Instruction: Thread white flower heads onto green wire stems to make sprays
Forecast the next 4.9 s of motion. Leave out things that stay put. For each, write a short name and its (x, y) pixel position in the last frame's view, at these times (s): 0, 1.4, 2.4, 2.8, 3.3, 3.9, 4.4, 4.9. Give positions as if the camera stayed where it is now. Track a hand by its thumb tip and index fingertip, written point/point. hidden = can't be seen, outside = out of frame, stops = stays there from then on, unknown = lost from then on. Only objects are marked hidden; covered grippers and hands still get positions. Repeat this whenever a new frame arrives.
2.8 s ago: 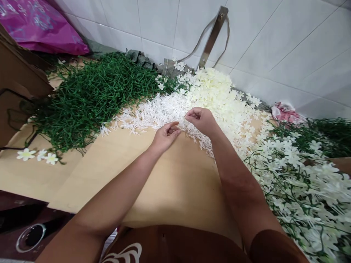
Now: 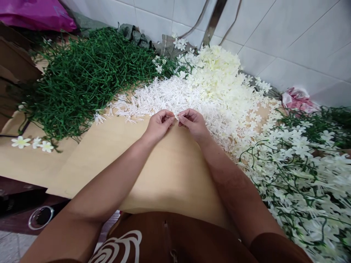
green wire stem: hidden hidden hidden (117, 70) (170, 130) (169, 134) (169, 134) (166, 131)
left hand: (175, 118)/(173, 117) (179, 119)/(172, 117) (129, 93)/(126, 94) (124, 74)/(124, 74) (179, 123)/(176, 129) (178, 128)/(177, 133) (180, 125)/(172, 133) (178, 120)/(168, 129)
right hand: (178, 116)/(180, 117) (174, 118)/(177, 120) (170, 123)/(176, 123) (178, 119)/(181, 119) (182, 119)/(183, 115) (178, 122)/(181, 122) (176, 123)/(181, 122) (173, 125)/(176, 123)

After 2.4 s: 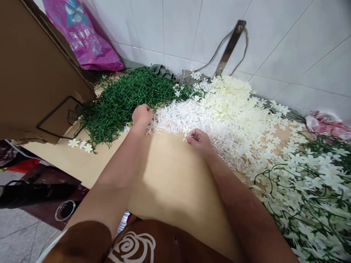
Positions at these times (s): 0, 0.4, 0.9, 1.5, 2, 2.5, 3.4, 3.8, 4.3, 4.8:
green wire stem: hidden (148, 97) (183, 143) (182, 148) (182, 147) (180, 144) (179, 145) (180, 145) (182, 146) (183, 143)
left hand: (152, 111)/(150, 112) (152, 99)/(153, 99) (192, 138)/(188, 143) (190, 143)/(189, 147) (192, 140)/(185, 146) (191, 135)/(181, 143) (192, 137)/(182, 144) (191, 136)/(184, 144) (192, 136)/(183, 144) (190, 133)/(183, 142)
right hand: (183, 137)/(189, 138) (190, 134)/(194, 134) (194, 135)/(196, 132) (191, 137)/(193, 137) (188, 138)/(193, 137) (186, 139)/(189, 138) (185, 139)/(188, 139) (185, 141)/(189, 140) (182, 143)/(189, 141) (187, 137)/(187, 137)

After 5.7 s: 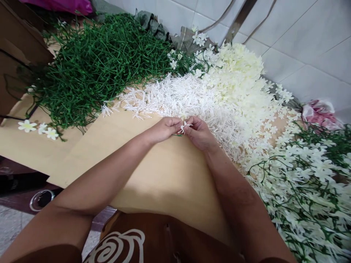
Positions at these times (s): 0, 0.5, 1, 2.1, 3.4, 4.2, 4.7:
white flower head: (184, 126) (186, 136) (188, 132) (188, 132) (188, 132) (179, 135) (184, 130)
green wire stem: (179, 134) (177, 144) (191, 145) (191, 145) (193, 145) (170, 137) (176, 132)
white flower head: hidden hidden hidden (187, 110) (202, 111) (192, 120) (187, 118)
left hand: (192, 124)/(179, 133) (192, 137)/(179, 141) (180, 117)/(184, 113) (185, 112)/(182, 109) (183, 141)/(180, 139) (182, 124)/(180, 124) (179, 122)/(183, 114)
right hand: (184, 129)/(188, 128) (186, 138)/(189, 131) (194, 115)/(192, 116) (193, 108)/(196, 110) (203, 110)/(206, 111) (194, 120)/(194, 119) (190, 118)/(191, 118)

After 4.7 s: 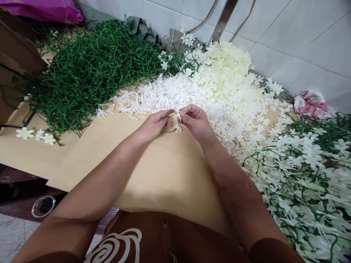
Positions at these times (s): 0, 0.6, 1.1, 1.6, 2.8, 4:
white flower head: (178, 128) (182, 133) (175, 135) (177, 134) (180, 137) (182, 136)
white flower head: (178, 115) (177, 116) (174, 115) (171, 119) (171, 123) (175, 122)
left hand: (172, 121)/(176, 113) (178, 121)/(180, 108) (177, 120)/(182, 107) (180, 117)/(181, 110) (180, 121)/(184, 111) (183, 119)/(183, 109)
right hand: (180, 115)/(182, 115) (179, 116)/(182, 116) (176, 117)/(181, 117) (170, 124)/(178, 122) (169, 123)/(177, 123) (173, 125)/(180, 123)

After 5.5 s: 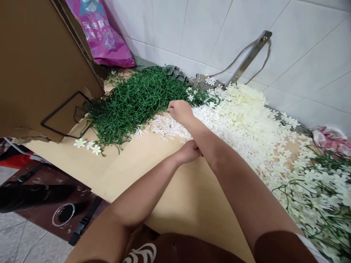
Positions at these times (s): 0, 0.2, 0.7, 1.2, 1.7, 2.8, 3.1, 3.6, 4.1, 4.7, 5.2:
green wire stem: (166, 110) (194, 110) (210, 154) (205, 166) (210, 153) (207, 148) (208, 149) (202, 143) (199, 142) stops
white flower head: hidden hidden hidden hidden hidden hidden (240, 124) (243, 122) (209, 141) stops
right hand: (171, 109)/(169, 112) (196, 113)/(193, 116) (219, 160)/(217, 166) (221, 169)/(214, 173) (229, 152)/(225, 147) (255, 125)/(260, 128) (242, 128)/(239, 124) (241, 124)/(241, 126) (211, 145)/(215, 146) (213, 139)/(212, 139) (215, 139)/(212, 141)

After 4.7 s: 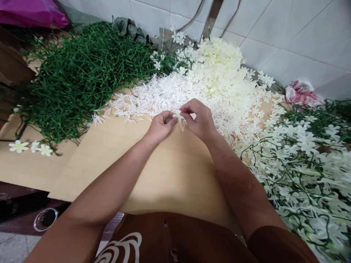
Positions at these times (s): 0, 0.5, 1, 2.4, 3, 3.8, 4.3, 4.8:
green wire stem: (169, 119) (168, 118) (169, 118) (172, 128) (172, 124) stops
left hand: (179, 118)/(174, 121) (179, 117)/(174, 120) (179, 118)/(175, 121) (178, 115)/(171, 119) (177, 118)/(171, 110) (175, 115)/(171, 112) (170, 116)/(169, 113) (170, 118)/(170, 114)
right hand: (183, 112)/(181, 114) (183, 112)/(181, 115) (182, 113)/(182, 116) (181, 115)/(183, 115) (179, 116)/(182, 117) (173, 117)/(179, 118) (170, 123)/(177, 123) (168, 124)/(177, 124)

